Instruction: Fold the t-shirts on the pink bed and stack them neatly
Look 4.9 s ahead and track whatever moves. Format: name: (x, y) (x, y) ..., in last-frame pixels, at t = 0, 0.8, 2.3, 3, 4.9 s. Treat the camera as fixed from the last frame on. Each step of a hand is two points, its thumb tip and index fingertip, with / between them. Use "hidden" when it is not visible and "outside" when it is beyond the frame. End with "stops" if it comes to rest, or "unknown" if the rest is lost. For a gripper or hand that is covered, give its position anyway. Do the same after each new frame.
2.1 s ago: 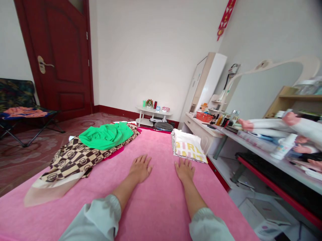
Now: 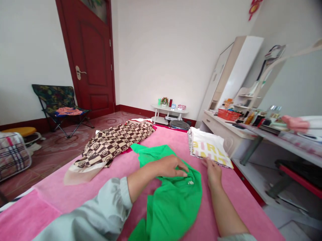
green t-shirt: (171, 194) (172, 194) (171, 156) (165, 167) (165, 188)
left hand: (186, 173)/(189, 171) (160, 177)/(163, 169) (148, 135)/(150, 135) (150, 142)/(148, 138) (169, 147)/(167, 148)

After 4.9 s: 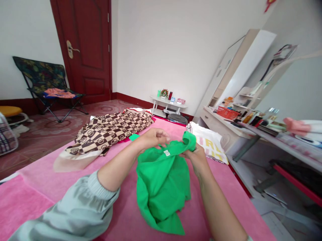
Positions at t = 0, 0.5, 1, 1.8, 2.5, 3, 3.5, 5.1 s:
green t-shirt: (164, 181) (164, 182) (165, 181) (165, 181) (182, 164) (167, 147) (156, 161) (165, 147)
left hand: (173, 139)/(170, 141) (169, 150)/(168, 151) (169, 145)/(167, 147) (172, 145)/(167, 146) (177, 170)/(171, 159) unknown

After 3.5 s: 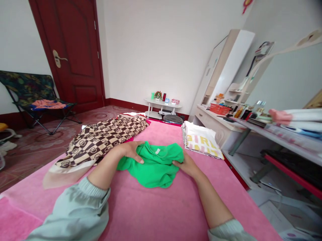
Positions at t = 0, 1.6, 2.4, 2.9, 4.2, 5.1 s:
green t-shirt: (152, 165) (160, 149) (158, 144) (158, 143) (162, 143) (156, 165)
left hand: (141, 163)/(146, 144) (155, 169)/(150, 164) (146, 142)/(142, 143) (149, 150)/(149, 144) (143, 134)/(144, 134) (96, 191)/(108, 195)
right hand: (173, 161)/(172, 150) (178, 167)/(184, 167) (176, 148)/(178, 152) (161, 167)/(161, 166) (190, 148)/(189, 151) (204, 190)/(208, 187)

